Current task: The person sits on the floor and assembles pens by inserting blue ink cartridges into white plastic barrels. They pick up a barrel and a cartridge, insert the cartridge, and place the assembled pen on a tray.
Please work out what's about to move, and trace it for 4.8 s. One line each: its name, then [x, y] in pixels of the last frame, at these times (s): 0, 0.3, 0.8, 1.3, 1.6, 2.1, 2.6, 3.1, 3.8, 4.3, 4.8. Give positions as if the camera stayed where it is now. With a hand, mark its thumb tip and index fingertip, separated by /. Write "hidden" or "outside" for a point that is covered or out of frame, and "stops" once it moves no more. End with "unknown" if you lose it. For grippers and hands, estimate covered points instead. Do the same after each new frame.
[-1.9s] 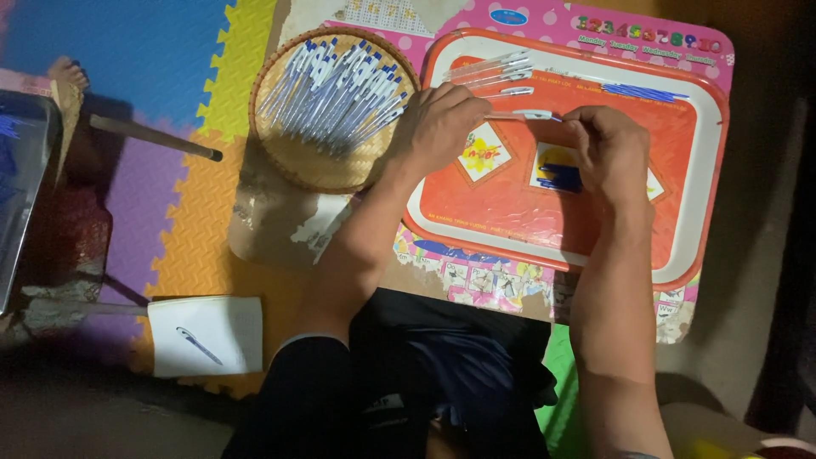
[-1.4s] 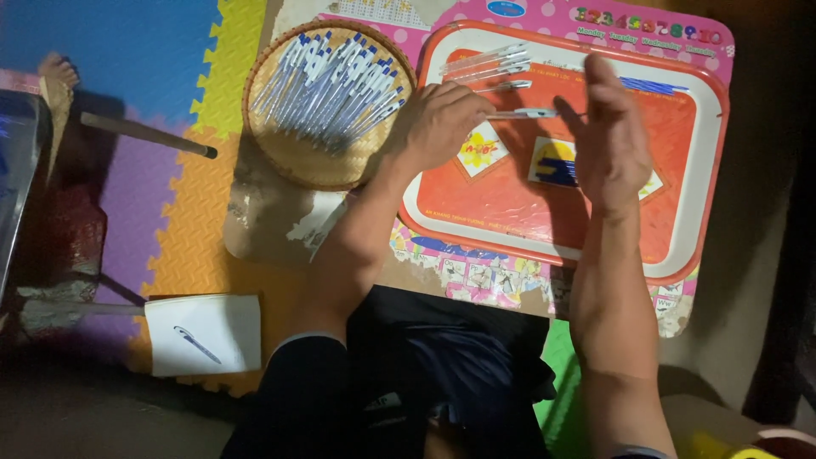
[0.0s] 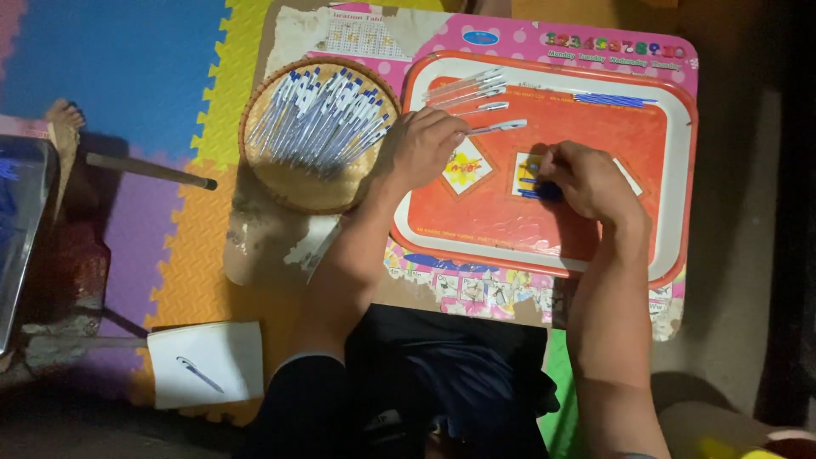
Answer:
clear pen barrel with white grip: [488, 129] [490, 131] [491, 133] [490, 143] [490, 143] [499, 135] [495, 136] [491, 134] [475, 140] [489, 156] [437, 111]
short blue pen plunger: hidden [545, 139] [543, 135] [537, 149] [537, 145] [553, 127] [541, 124] [538, 126] [519, 129] hidden hidden
left hand: [460, 134]/[469, 133] [461, 137]/[469, 133] [460, 134]/[470, 133] [461, 139]/[470, 135] [463, 141]/[470, 138] [470, 142]/[475, 137] [465, 139]/[475, 138] [463, 141]/[470, 140] [463, 142]/[468, 143] [498, 161]/[503, 150] [442, 114]/[447, 107]
right hand: [547, 170]/[545, 165] [550, 139]/[554, 130] [559, 136]/[546, 129] [545, 142]/[539, 136] [540, 140]/[541, 130] [562, 119]/[576, 122] [547, 117]/[560, 129] [550, 117]/[560, 122] [523, 129]/[533, 131] [509, 152]/[525, 137] [546, 126]/[557, 117]

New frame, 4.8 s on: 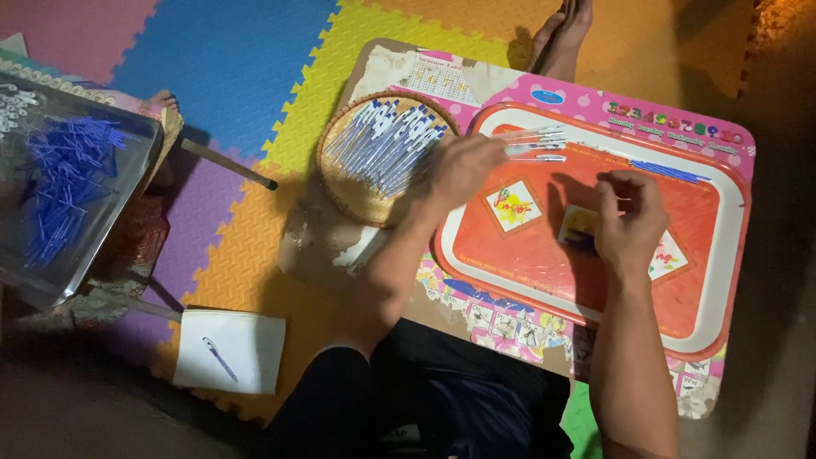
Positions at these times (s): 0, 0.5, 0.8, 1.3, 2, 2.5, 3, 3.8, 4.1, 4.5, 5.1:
clear pen barrel with white grip: [535, 158] [535, 158] [535, 158] [535, 158] [541, 166] [541, 179] [541, 188] [524, 198] [547, 193] [523, 224] [527, 133]
bunch of blue ink cartridges: [668, 171] [668, 171] [668, 171] [668, 171] [668, 171] [668, 171] [668, 171] [668, 171] [664, 172] [647, 180] [649, 179]
left hand: [507, 155]/[512, 150] [426, 129]/[417, 120] [425, 131]/[410, 121] [505, 167]/[501, 165] [510, 167]/[507, 166] [513, 172]/[510, 174] [505, 190]/[506, 180] [499, 189]/[492, 205] [520, 185]/[512, 203] [498, 215]/[491, 231] [498, 149]/[505, 158]
right hand: [602, 182]/[615, 176] [626, 184]/[626, 180] [635, 185]/[638, 181] [623, 192]/[628, 188] [622, 174]/[627, 173] [602, 187]/[608, 174] [587, 202]/[585, 191] [666, 183]/[661, 172] [675, 178]/[676, 167] [660, 182]/[659, 183] [664, 181]/[655, 182]

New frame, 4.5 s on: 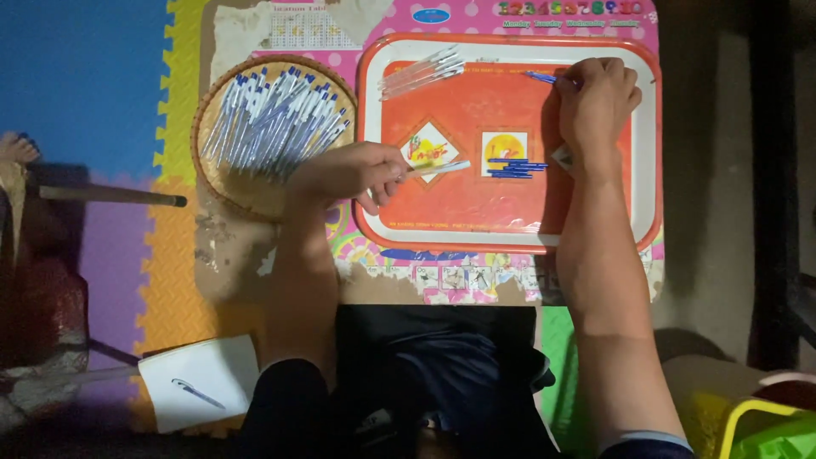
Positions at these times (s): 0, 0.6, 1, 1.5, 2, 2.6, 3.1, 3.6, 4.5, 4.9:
clear pen barrel with white grip: [431, 170] [404, 66] [417, 82] [435, 116] [442, 123] [450, 137] [436, 113] [440, 119] [449, 131] [448, 133]
thin blue ink cartridge: hidden hidden [553, 77] [505, 93] [485, 109] hidden hidden hidden hidden hidden
left hand: [400, 169]/[403, 187] [378, 94]/[391, 102] [380, 99]/[385, 120] [397, 120]/[400, 137] [406, 124]/[407, 137] [419, 150]/[428, 152] [413, 140]/[421, 139] [414, 144]/[422, 146] [418, 145]/[423, 148] [415, 143]/[421, 153]
right hand: [565, 78]/[565, 79] [568, 76]/[561, 78] [572, 67]/[559, 65] [531, 86]/[521, 85] [509, 100]/[502, 92] [492, 131]/[468, 95] [493, 171]/[498, 156] [512, 113]/[511, 114] [505, 122]/[507, 114] [507, 118]/[498, 113]

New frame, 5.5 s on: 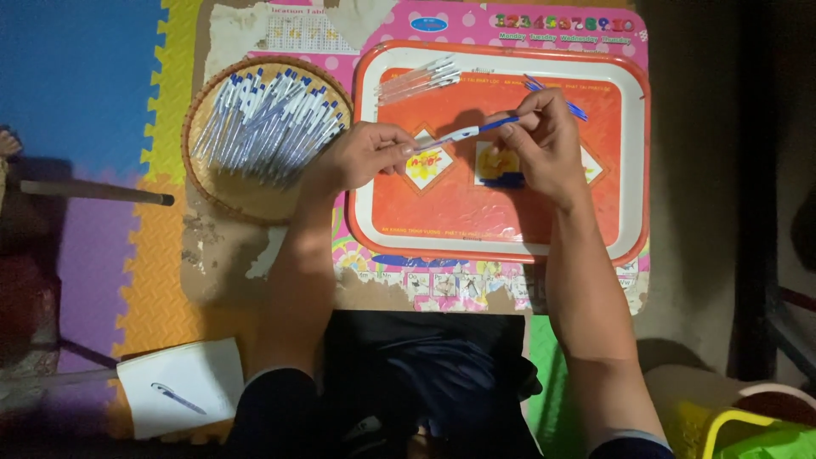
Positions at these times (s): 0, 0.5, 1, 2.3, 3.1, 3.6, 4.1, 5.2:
left hand: [412, 148]/[418, 155] [414, 151]/[418, 158] [412, 151]/[414, 159] [258, 100]/[251, 101] [371, 125]/[374, 117] [370, 125]/[375, 132] [447, 141]/[451, 142] [412, 90]/[408, 90]
right hand: [501, 126]/[520, 110] [482, 128]/[491, 119] [472, 129]/[478, 120] [491, 120]/[488, 115] [501, 117]/[497, 114] [498, 117]/[494, 117] [462, 147]/[462, 133] [505, 114]/[500, 111]

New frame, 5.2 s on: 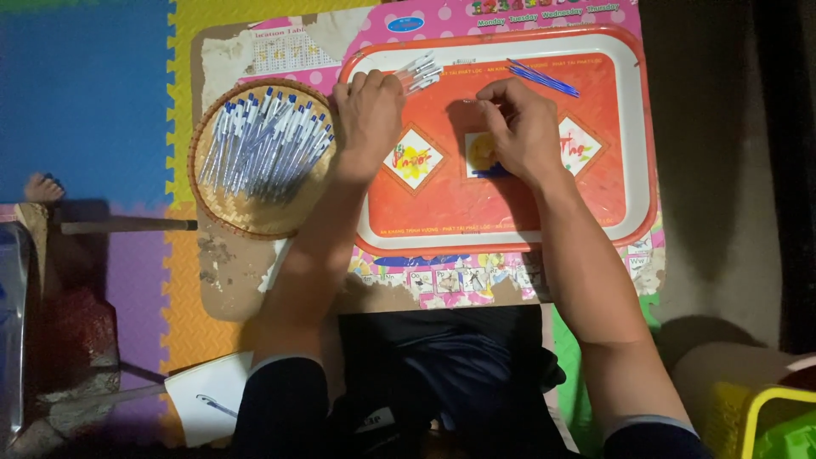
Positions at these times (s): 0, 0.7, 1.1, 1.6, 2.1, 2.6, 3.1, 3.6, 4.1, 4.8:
clear pen barrel with white grip: [408, 88] [428, 122] [428, 125] [436, 132] [417, 115] [422, 125] [411, 122] [411, 118] [420, 129] [410, 116]
thin blue ink cartridge: hidden hidden hidden hidden hidden [539, 81] [498, 87] [476, 101] [466, 117] hidden
left hand: [396, 91]/[394, 91] [420, 129]/[413, 135] [418, 134]/[415, 135] [429, 143]/[427, 134] [413, 132]/[413, 120] [418, 138]/[418, 130] [404, 131]/[410, 124] [402, 127]/[406, 117] [411, 133]/[415, 128] [410, 130]/[410, 114]
right hand: [486, 103]/[481, 100] [478, 104]/[479, 104] [478, 109]/[475, 107] [475, 112]/[472, 106] [581, 72]/[577, 67] [555, 82]/[549, 91] [519, 89]/[510, 91] [508, 101]/[487, 99] [507, 111]/[483, 109] [507, 116]/[496, 107]

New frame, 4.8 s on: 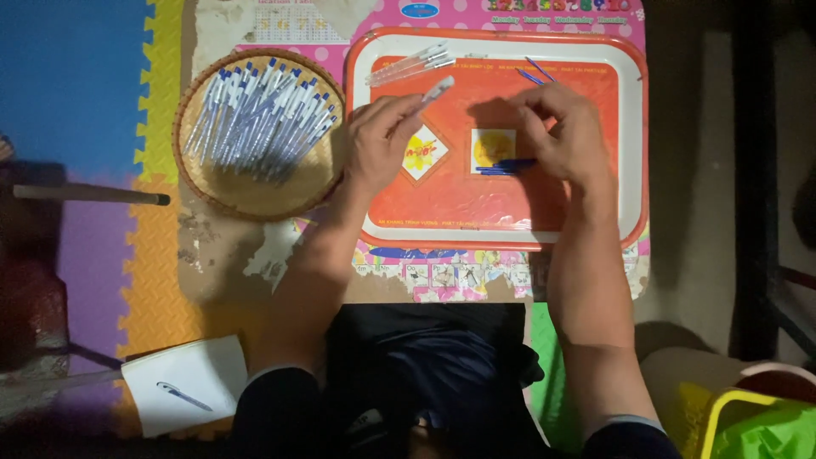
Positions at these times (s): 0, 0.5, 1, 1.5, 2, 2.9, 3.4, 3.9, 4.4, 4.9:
clear pen barrel with white grip: [423, 102] [440, 123] [436, 120] [435, 120] [436, 123] [437, 125] [441, 134] stops
short blue pen plunger: hidden hidden hidden [488, 141] [490, 132] [487, 119] [486, 125] [484, 114] hidden hidden
bunch of short blue pen plungers: [502, 167] [502, 167] [497, 162] [494, 144] [490, 142] [488, 144] [488, 144] [488, 144] hidden hidden
left hand: [422, 117]/[423, 100] [436, 137]/[437, 120] [430, 136]/[433, 120] [429, 134]/[434, 119] [429, 134]/[435, 122] [429, 135]/[435, 125] [436, 137]/[443, 133] [442, 155]/[447, 136] stops
right hand: [520, 112]/[510, 103] [512, 163]/[514, 152] [498, 170]/[503, 149] [499, 154]/[505, 134] [495, 133]/[502, 129] [494, 122]/[484, 112] [489, 124]/[483, 115] [488, 112]/[498, 101] [476, 114]/[475, 102] [468, 124]/[476, 103]

